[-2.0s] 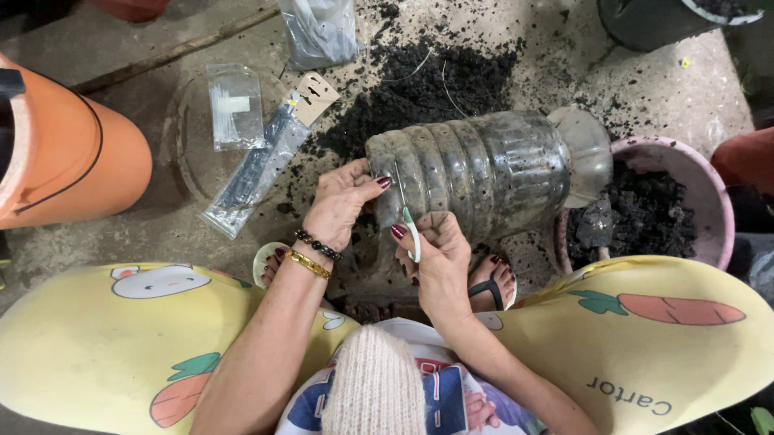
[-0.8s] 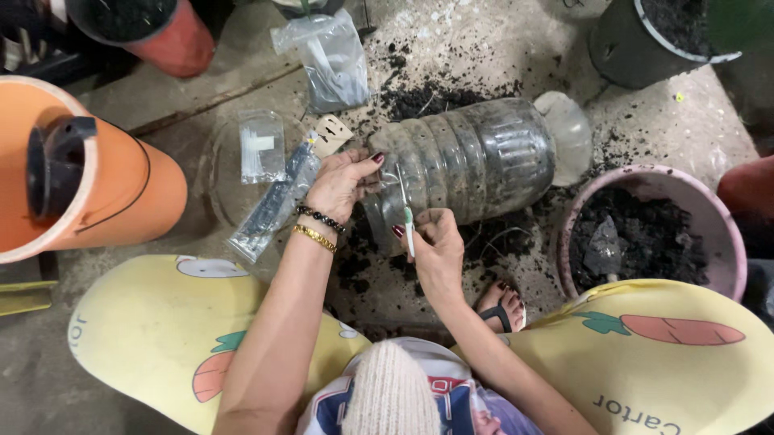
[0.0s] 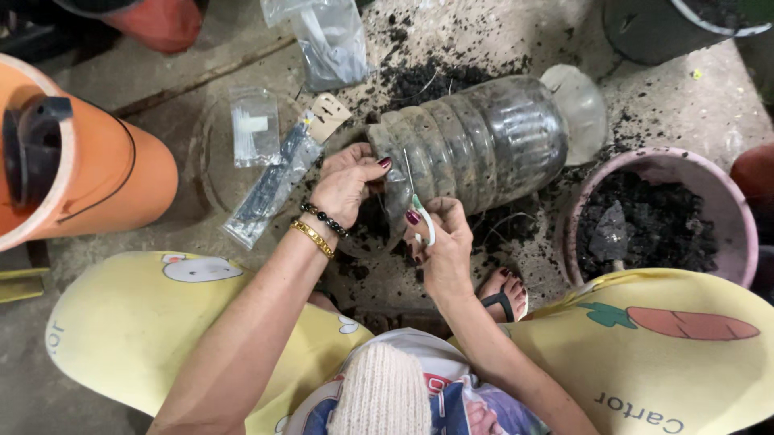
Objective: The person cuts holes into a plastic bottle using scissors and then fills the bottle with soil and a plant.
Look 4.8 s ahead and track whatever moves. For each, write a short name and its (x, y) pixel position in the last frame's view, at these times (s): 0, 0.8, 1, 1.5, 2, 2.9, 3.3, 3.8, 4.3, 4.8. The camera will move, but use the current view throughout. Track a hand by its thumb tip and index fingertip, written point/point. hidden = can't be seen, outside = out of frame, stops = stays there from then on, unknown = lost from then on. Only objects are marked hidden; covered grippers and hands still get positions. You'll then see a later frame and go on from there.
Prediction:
large clear ribbed plastic bottle: (481, 145) (476, 151) (476, 149) (475, 151) (481, 152) (497, 135) (472, 132) (434, 119) (416, 120) (410, 117)
white and green scissors: (417, 204) (409, 206) (409, 205) (409, 199) (413, 208) (442, 199) (424, 196) (415, 194) (395, 195) (399, 189)
clear plastic ring strip: (385, 208) (368, 227) (370, 223) (373, 206) (377, 230) hidden hidden hidden hidden hidden
left hand: (386, 165)/(380, 154) (382, 165)/(380, 153) (383, 164)/(379, 154) (384, 167)/(381, 155) (386, 171)/(385, 158) (414, 126)/(411, 111) (387, 123)/(393, 119) (346, 116)/(342, 119) (328, 122)/(332, 120) (336, 121)/(338, 122)
right hand: (415, 213)/(428, 209) (405, 217)/(420, 215) (403, 217)/(419, 214) (407, 209)/(427, 204) (410, 220)/(426, 212) (443, 210)/(462, 197) (423, 204)/(436, 194) (418, 211)/(421, 202) (396, 214)/(396, 199) (402, 206)/(400, 196)

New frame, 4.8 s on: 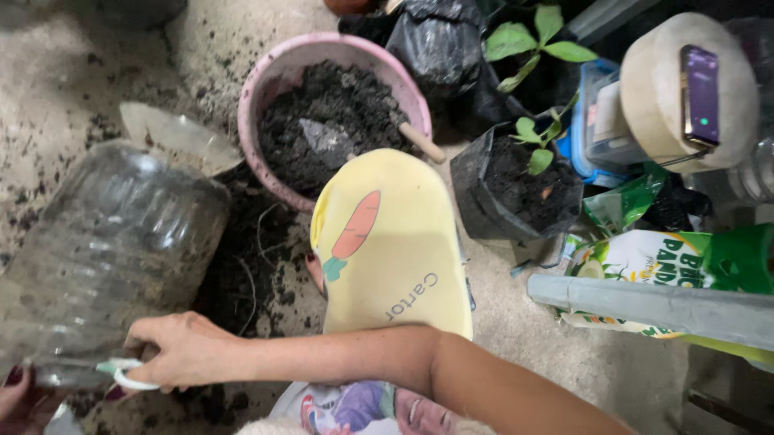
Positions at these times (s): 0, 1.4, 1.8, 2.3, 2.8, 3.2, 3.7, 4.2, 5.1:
large clear ribbed plastic bottle: (111, 254) (157, 210) (158, 203) (166, 208) (166, 205) (166, 207) (176, 209) stops
white and green scissors: (111, 367) (137, 321) (130, 327) (128, 320) (122, 324) (123, 317) (131, 333) (132, 327) (115, 329)
clear plastic ring strip: hidden (111, 347) (118, 349) (113, 359) (128, 359) (127, 357) (146, 347) (140, 360) (142, 361)
left hand: (40, 350)/(49, 343) (69, 326)/(47, 299) (72, 328)/(48, 303) (87, 324)/(71, 295) (91, 325)/(79, 297) (100, 328)/(85, 297) (90, 326)/(84, 309) (88, 328)/(68, 297) (95, 332)/(74, 293)
right hand: (127, 380)/(134, 358) (140, 336)/(151, 314) (137, 340)/(150, 321) (133, 333)/(148, 310) (124, 338)/(141, 317) (131, 327)/(148, 305) (138, 346)/(151, 326) (140, 340)/(152, 319) (120, 340)/(138, 315)

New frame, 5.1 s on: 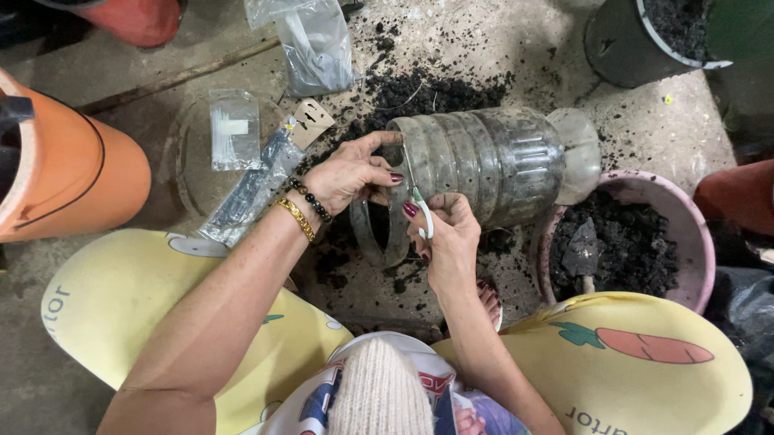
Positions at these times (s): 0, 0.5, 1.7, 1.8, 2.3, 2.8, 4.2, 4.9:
large clear ribbed plastic bottle: (490, 167) (490, 165) (491, 165) (491, 166) (496, 159) (496, 159) (430, 10) (427, 34)
white and green scissors: (417, 197) (419, 198) (419, 193) (421, 195) (450, 181) (459, 183) (617, 90) (533, 60)
clear plastic ring strip: (380, 220) (386, 221) (396, 223) (399, 231) (354, 173) (453, 47) hidden hidden
left hand: (397, 180)/(403, 141) (394, 179)/(401, 142) (396, 187)/(399, 139) (398, 195)/(402, 144) (361, 130)/(372, 92) (434, 73)/outside (375, 64)/(394, 61) (384, 110)/(388, 108)
right hand: (414, 207)/(433, 205) (417, 205)/(430, 206) (414, 201)/(430, 199) (418, 201)/(432, 199) (443, 189)/(455, 189) (451, 192)/(464, 189) (612, 111)/(617, 106) (507, 73)/(556, 50)

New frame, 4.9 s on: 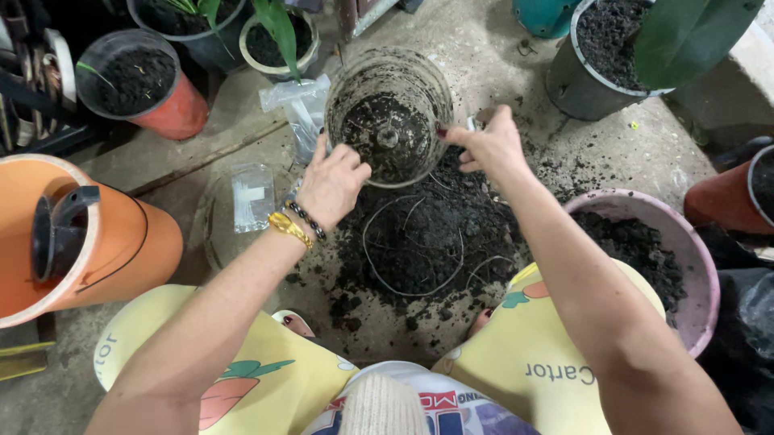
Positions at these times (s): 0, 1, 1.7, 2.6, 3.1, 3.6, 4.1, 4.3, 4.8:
large clear ribbed plastic bottle: (388, 118) (494, 28) (498, 40) (494, 27) (486, 30) (483, 28) (485, 26) (482, 29) (498, 26)
white and green scissors: (472, 124) (675, 69) (680, 73) (659, 78) (654, 77) (661, 76) (648, 76) stops
left hand: (359, 177)/(362, 175) (462, 43)/(470, 40) (472, 35)/(477, 36) (466, 42)/(475, 45) (494, 63)/(501, 37) (486, 58)/(491, 34) (496, 57)/(497, 61) (484, 48)/(486, 42) (487, 39)/(501, 45)
right hand: (452, 137)/(491, 115) (715, 71)/(670, 82) (742, 83)/(669, 87) (717, 87)/(652, 92) (711, 87)/(649, 91) (722, 88)/(657, 88) (705, 87)/(646, 91) (714, 88)/(653, 91) (703, 89)/(650, 92)

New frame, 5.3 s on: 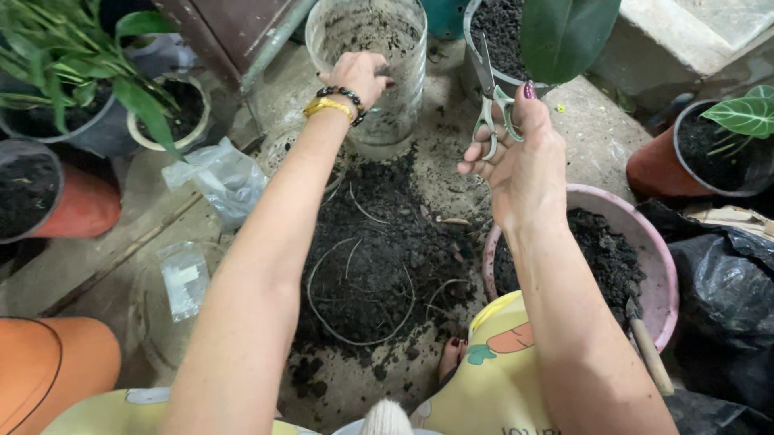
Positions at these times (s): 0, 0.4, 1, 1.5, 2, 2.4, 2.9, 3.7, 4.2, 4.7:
large clear ribbed plastic bottle: (373, 70) (364, 84) (364, 84) (364, 84) (364, 84) (364, 84) (381, 59) (380, 79) (374, 75) (370, 76)
white and green scissors: (492, 97) (486, 102) (505, 109) (487, 114) (470, 120) (475, 116) (486, 115) (492, 113) (495, 115) (512, 110)
clear plastic ring strip: (302, 167) (302, 167) (302, 167) (305, 171) (303, 143) (301, 173) stops
left hand: (390, 81)/(388, 71) (291, 88)/(298, 80) (319, 201)/(304, 204) (310, 203)/(312, 202) (298, 171)/(301, 167) (327, 108)/(307, 61) (368, 59)/(370, 48) (372, 79)/(373, 72) (337, 87)/(359, 64) (343, 95)/(330, 100)
right hand: (534, 92)/(495, 108) (552, 95)/(492, 111) (517, 129)/(507, 125) (503, 138)/(496, 131) (486, 141)/(475, 137) (485, 135)/(478, 136) (492, 133)/(485, 136) (497, 133)/(487, 135) (504, 134)/(493, 137) (520, 123)/(511, 129)

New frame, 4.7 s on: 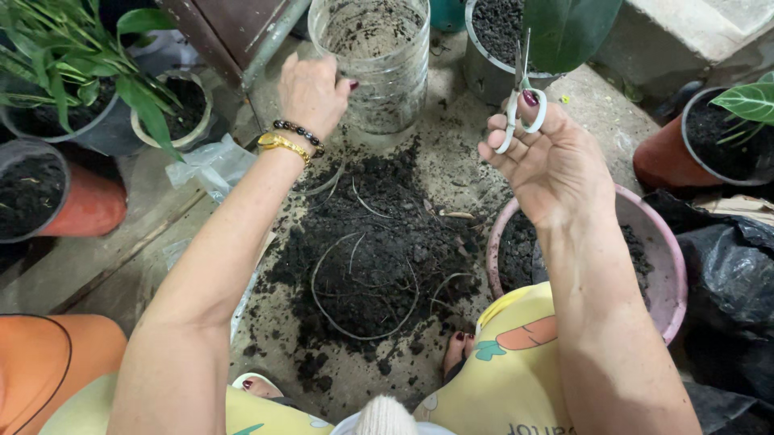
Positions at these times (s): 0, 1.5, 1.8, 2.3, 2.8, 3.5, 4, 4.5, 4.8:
large clear ribbed plastic bottle: (373, 58) (371, 62) (367, 67) (375, 73) (372, 68) (286, 82) (240, 114) (178, 157) (207, 154)
white and green scissors: (522, 85) (508, 88) (509, 90) (515, 93) (502, 99) (506, 102) (475, 119) (450, 148) (449, 153)
left hand: (346, 80)/(332, 85) (392, 92)/(390, 90) (384, 92)/(381, 89) (318, 53)/(309, 54) (366, 91)/(369, 81) (200, 33)/(198, 28) unknown
right hand: (531, 99)/(522, 106) (524, 98)/(511, 105) (525, 104)/(511, 112) (528, 105)/(518, 113) (515, 110)/(504, 118) (520, 113)/(510, 123) (487, 123)/(480, 129) (451, 161)/(447, 158) (440, 175)/(440, 163)

